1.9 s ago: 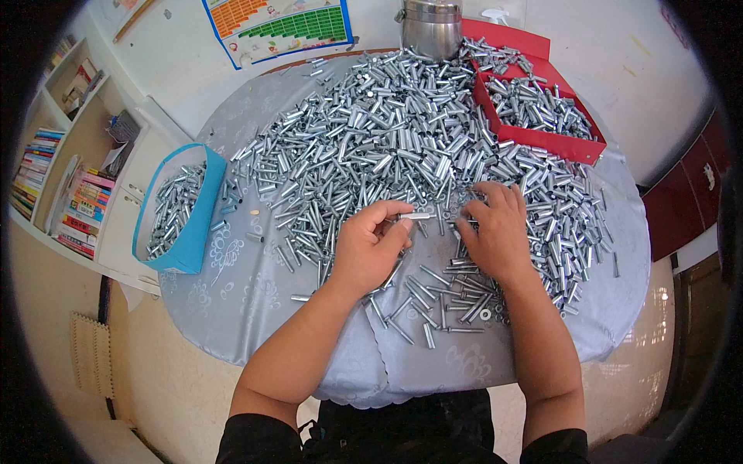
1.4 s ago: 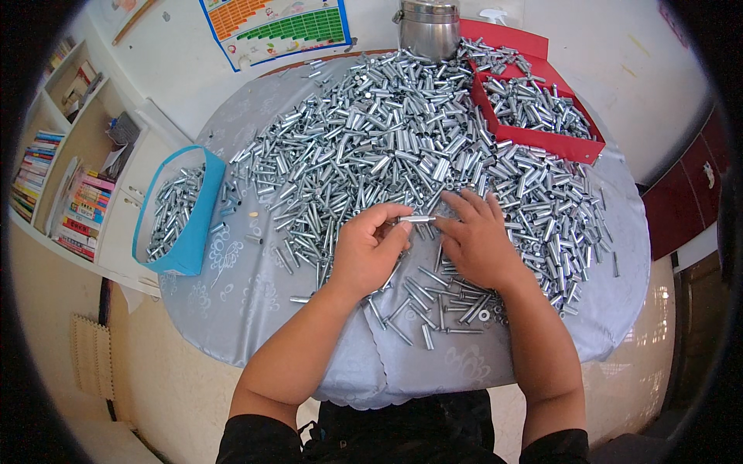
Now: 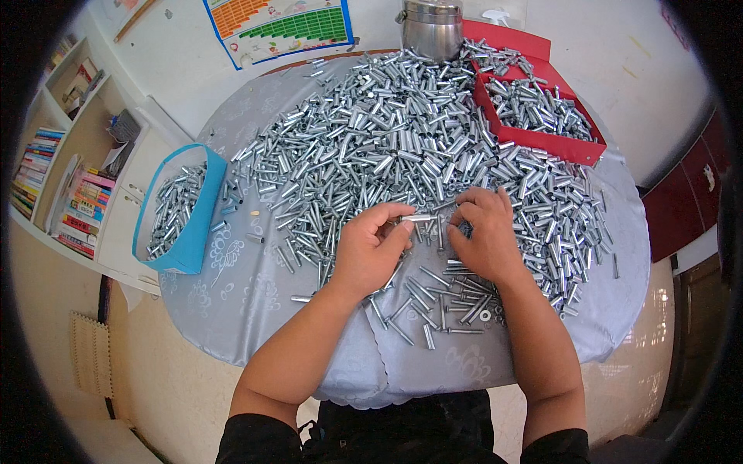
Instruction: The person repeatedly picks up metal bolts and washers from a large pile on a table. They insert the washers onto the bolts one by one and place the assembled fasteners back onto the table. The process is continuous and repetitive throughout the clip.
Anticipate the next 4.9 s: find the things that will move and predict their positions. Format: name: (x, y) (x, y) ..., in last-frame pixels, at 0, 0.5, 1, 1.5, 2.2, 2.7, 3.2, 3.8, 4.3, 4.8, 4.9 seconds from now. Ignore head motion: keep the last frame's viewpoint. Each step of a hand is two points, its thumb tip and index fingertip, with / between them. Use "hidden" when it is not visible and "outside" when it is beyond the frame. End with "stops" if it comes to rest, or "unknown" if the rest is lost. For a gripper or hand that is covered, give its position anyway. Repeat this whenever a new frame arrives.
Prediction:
right hand: (456, 231)/(456, 221) (446, 239)/(446, 225) (446, 239)/(447, 227) (449, 221)/(453, 216) (448, 220)/(445, 212) (445, 226)/(443, 214) (442, 243)/(443, 232) (446, 226)/(449, 218) (450, 216)/(452, 212) stops

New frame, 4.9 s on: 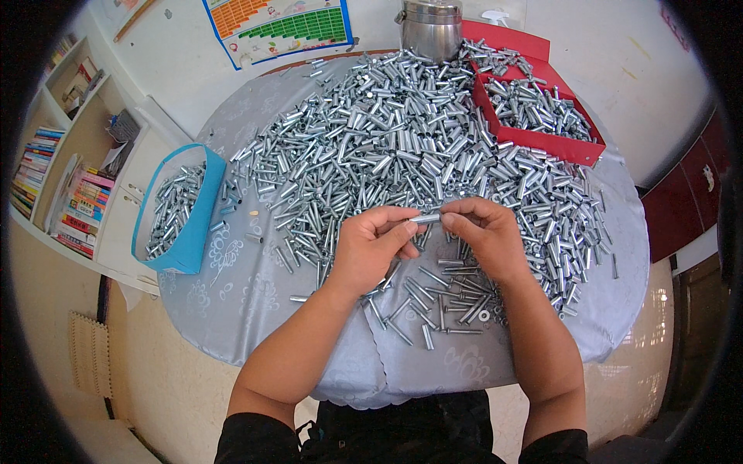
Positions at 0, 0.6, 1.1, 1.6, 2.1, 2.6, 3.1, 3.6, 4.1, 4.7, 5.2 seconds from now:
right hand: (449, 219)/(444, 213) (461, 242)/(462, 230) (455, 218)/(451, 209) (451, 218)/(447, 222) (457, 210)/(457, 223) (448, 223)/(448, 221) (450, 225)/(451, 224) (452, 218)/(450, 219) (449, 230)/(449, 223) (447, 225)/(447, 227) (446, 223)/(445, 226)

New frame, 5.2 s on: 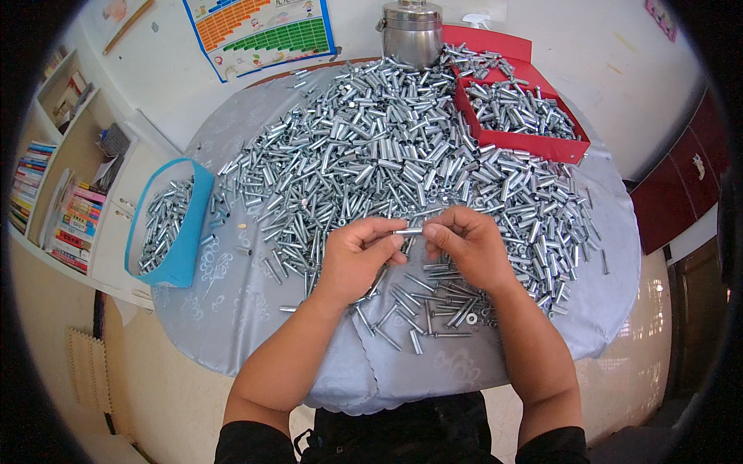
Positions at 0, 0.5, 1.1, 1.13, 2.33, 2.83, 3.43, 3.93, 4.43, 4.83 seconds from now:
silver expansion bolt with sleeve: (409, 231) (414, 224) (409, 265) (411, 267) hidden hidden hidden hidden hidden hidden
silver threaded bolt: hidden hidden hidden hidden (406, 237) (401, 246) (386, 224) (405, 222) (412, 232) (409, 233)
silver metal sleeve: hidden hidden hidden hidden (435, 266) (435, 266) (432, 266) (432, 223) (429, 231) (412, 233)
left hand: (398, 240)/(403, 225) (394, 232)/(401, 220) (374, 220)/(378, 209) (374, 220)/(377, 209) (398, 253)/(402, 246) (391, 252)/(394, 239) (385, 229)/(386, 221) (389, 231)/(392, 224) (395, 238)/(401, 227) (397, 244)/(404, 221)
right hand: (429, 230)/(428, 232) (430, 228)/(426, 223) (430, 245)/(429, 250) (435, 239)/(431, 242) (508, 175)/(484, 189) (456, 213)/(456, 219) (440, 266)/(439, 256) (438, 233)/(438, 222) (437, 237)/(433, 223) (433, 238)/(432, 225)

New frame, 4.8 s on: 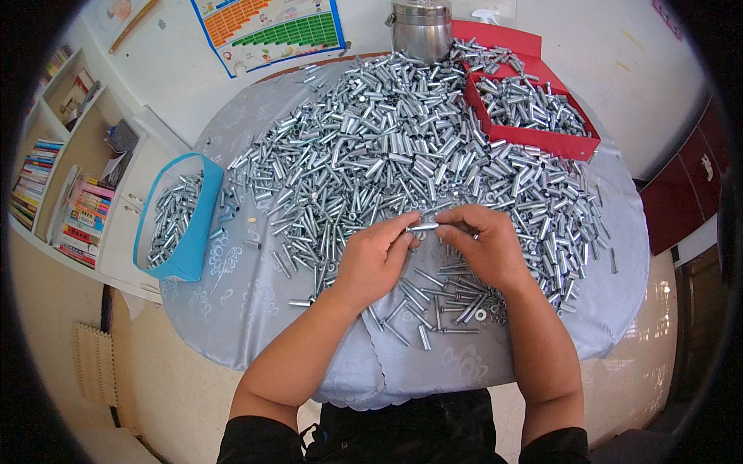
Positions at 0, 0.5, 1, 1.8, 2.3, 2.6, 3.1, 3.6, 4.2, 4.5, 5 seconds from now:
silver threaded bolt: (420, 227) (403, 216) (409, 217) (410, 217) (411, 218) (412, 218) stops
silver metal sleeve: (423, 227) (403, 216) (409, 217) (410, 217) (410, 218) (411, 218) (415, 221) stops
right hand: (444, 233)/(443, 220) (448, 235)/(443, 226) (442, 247)/(426, 232) (442, 249)/(430, 238) (444, 249)/(442, 239) (447, 239)/(446, 231) (445, 227)/(447, 220) (439, 230)/(439, 217) (451, 234)/(453, 223) (452, 240)/(454, 228) (448, 252)/(444, 244)

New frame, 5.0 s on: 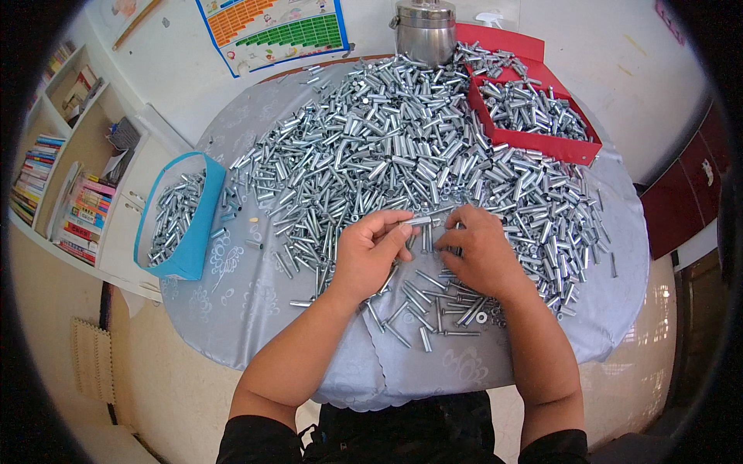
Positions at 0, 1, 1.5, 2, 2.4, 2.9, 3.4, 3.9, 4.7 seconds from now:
right hand: (450, 255)/(445, 247) (443, 232)/(446, 226) (443, 230)/(440, 220) (464, 212)/(463, 203) (466, 221)/(464, 206) (455, 227)/(458, 216) (452, 218)/(456, 212) (443, 227)/(443, 211) (447, 217)/(448, 237)

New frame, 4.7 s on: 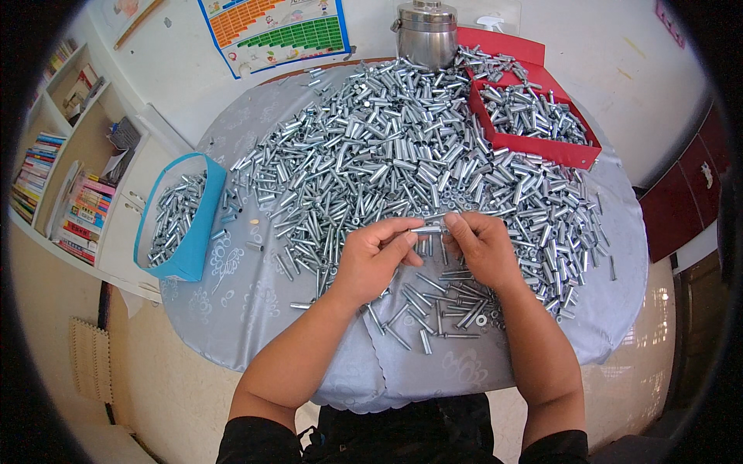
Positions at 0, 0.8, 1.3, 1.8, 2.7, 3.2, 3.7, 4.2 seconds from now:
silver threaded bolt: (427, 230) (423, 226) (426, 227) (425, 228) (424, 228) (422, 228) (423, 229) (496, 101)
silver metal sleeve: (427, 230) (423, 226) (426, 227) (425, 228) (424, 228) (422, 228) (423, 229) (496, 101)
left hand: (411, 237)/(419, 226) (408, 233)/(417, 221) (408, 234)/(417, 221) (409, 234)/(418, 221) (408, 234)/(417, 222) (410, 237)/(417, 223) (411, 237)/(416, 220) (386, 218)/(389, 206)
right hand: (447, 220)/(448, 240) (447, 219)/(441, 232) (447, 222)/(450, 240) (444, 227)/(443, 230) (441, 231)/(441, 233) (443, 228)/(440, 230) (441, 227)/(437, 232) (522, 173)/(505, 161)

